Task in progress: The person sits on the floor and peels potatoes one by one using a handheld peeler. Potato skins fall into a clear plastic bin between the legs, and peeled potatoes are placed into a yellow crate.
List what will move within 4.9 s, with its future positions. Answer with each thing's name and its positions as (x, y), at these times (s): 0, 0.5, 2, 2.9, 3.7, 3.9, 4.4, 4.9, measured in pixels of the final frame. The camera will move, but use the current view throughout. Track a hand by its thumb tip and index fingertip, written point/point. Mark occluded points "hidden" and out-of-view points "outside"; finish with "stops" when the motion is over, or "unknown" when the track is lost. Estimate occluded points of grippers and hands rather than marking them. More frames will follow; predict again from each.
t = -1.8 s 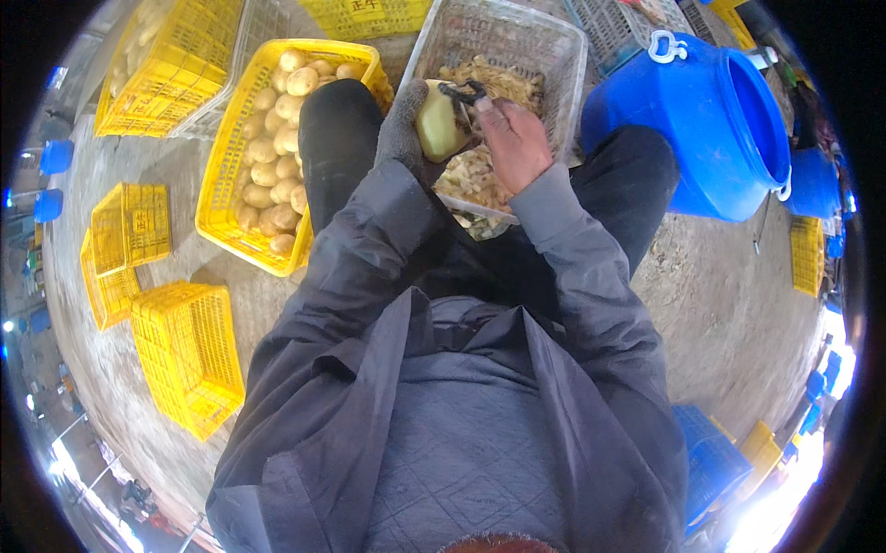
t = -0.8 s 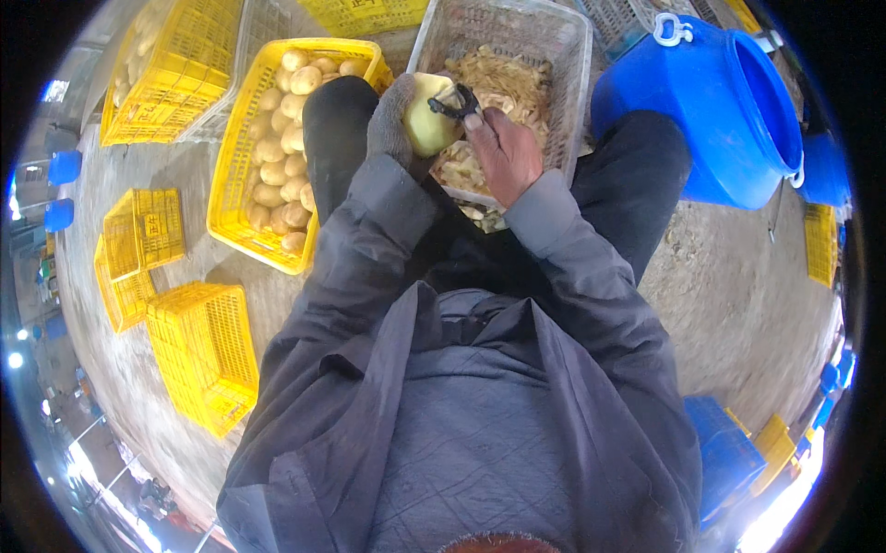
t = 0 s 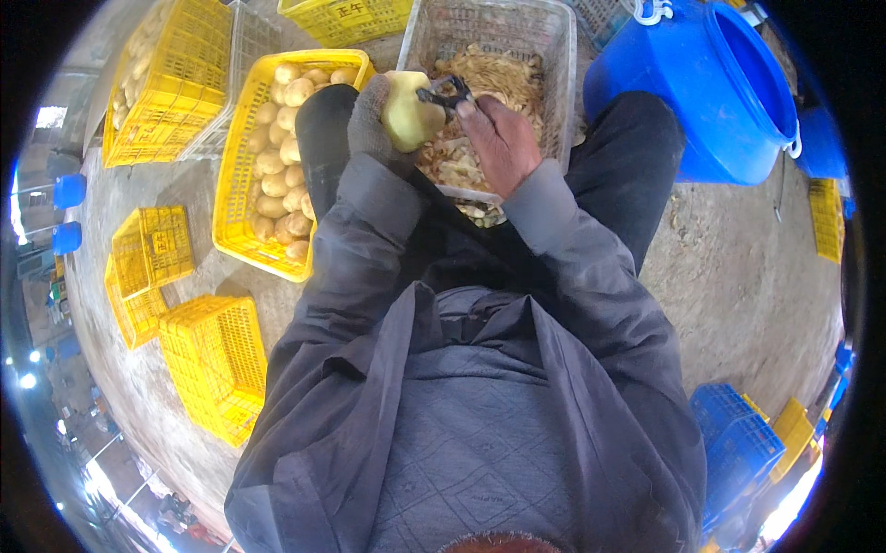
large peeled potato: (411, 111) (422, 116) (414, 109) (420, 109) (442, 98) (444, 100) (429, 100) (485, 122)
black handheld peeler: (446, 94) (449, 133) (493, 126) (472, 144) (502, 127) (499, 121) (492, 140) (519, 137)
left hand: (377, 79)/(407, 73) (397, 88)/(424, 89) (385, 85)/(405, 82) (388, 86)/(404, 81) (438, 99)/(436, 73) (439, 98)/(434, 73) (423, 96)/(419, 79) (481, 141)/(477, 91)
right hand: (463, 108)/(472, 125) (466, 147)/(479, 162) (504, 136)/(502, 156) (478, 164)/(488, 169) (506, 147)/(502, 155) (500, 141)/(509, 142) (494, 161)/(510, 159) (523, 132)/(507, 144)

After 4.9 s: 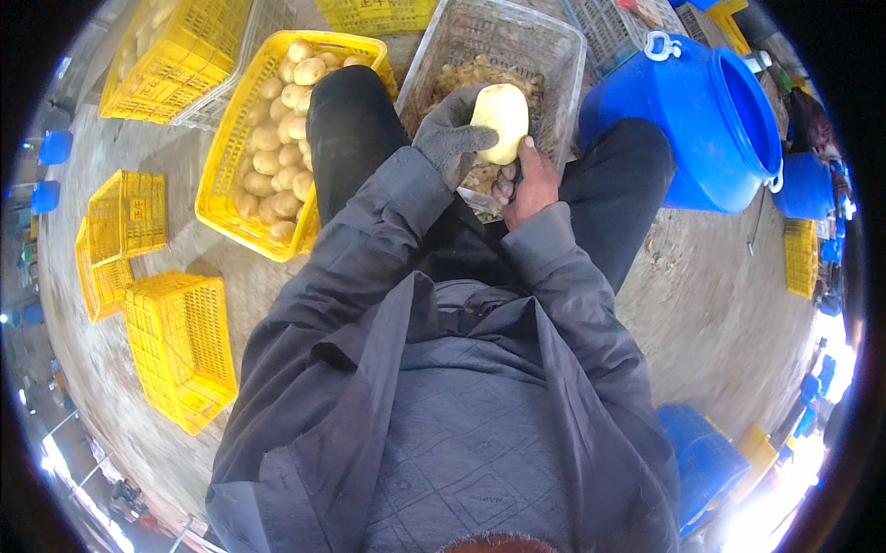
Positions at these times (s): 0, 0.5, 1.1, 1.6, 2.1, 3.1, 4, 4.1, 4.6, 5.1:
large peeled potato: (500, 122) (498, 117) (487, 122) (478, 126) (480, 127) (485, 144) (477, 129) (463, 116) (487, 131) (490, 141)
black handheld peeler: (525, 142) (531, 132) (517, 135) (506, 140) (511, 143) (525, 150) (516, 134) (506, 157) (520, 139) (515, 142)
left hand: (496, 138)/(495, 93) (517, 152)/(496, 91) (507, 152)/(492, 99) (491, 154)/(476, 109) (493, 160)/(482, 113) (494, 162)/(499, 113) (486, 138)/(477, 97) (476, 128)/(461, 87) (497, 150)/(483, 111) (509, 174)/(500, 130)
right hand: (530, 138)/(512, 148) (526, 140)/(507, 146) (523, 152)/(510, 171) (511, 158)/(498, 179) (512, 159)/(502, 172) (539, 170)/(534, 179) (531, 152)/(522, 172) (527, 165)/(524, 183) (510, 147)/(503, 160) (515, 153)/(504, 167)

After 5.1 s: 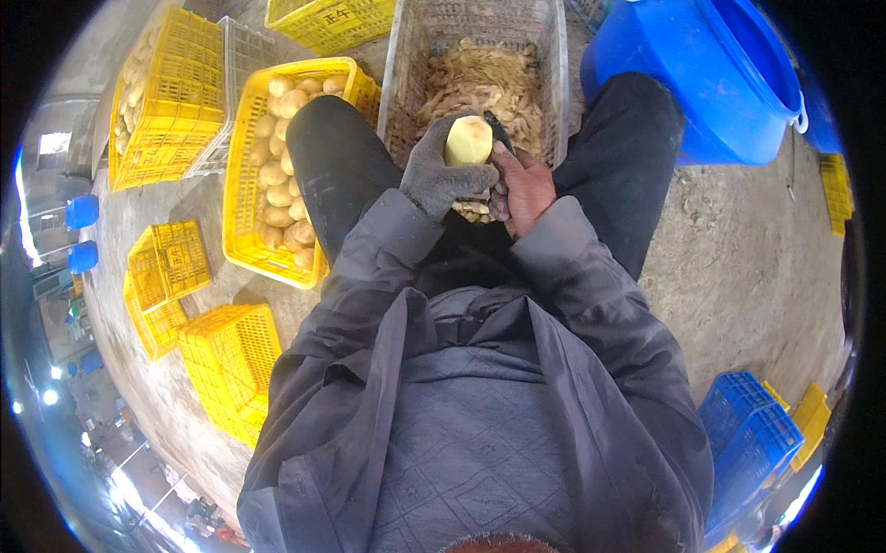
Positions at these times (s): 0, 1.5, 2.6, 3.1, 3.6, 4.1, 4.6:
large peeled potato: (468, 141) (434, 130) (433, 131) (458, 146) (423, 132) (427, 135) (450, 143)
black handheld peeler: (498, 134) (480, 148) (496, 141) (476, 147) (492, 147) (491, 146) (477, 139)
left hand: (493, 172)/(478, 125) (456, 149)/(426, 103) (456, 151)/(423, 109) (475, 164)/(453, 121) (452, 151)/(410, 109) (460, 157)/(424, 112) (473, 156)/(456, 127)
right hand: (499, 146)/(493, 162) (488, 164)/(497, 176) (506, 157)/(509, 172) (487, 163)/(497, 171) (503, 164)/(506, 178) (502, 163)/(507, 181) (494, 157)/(496, 167)

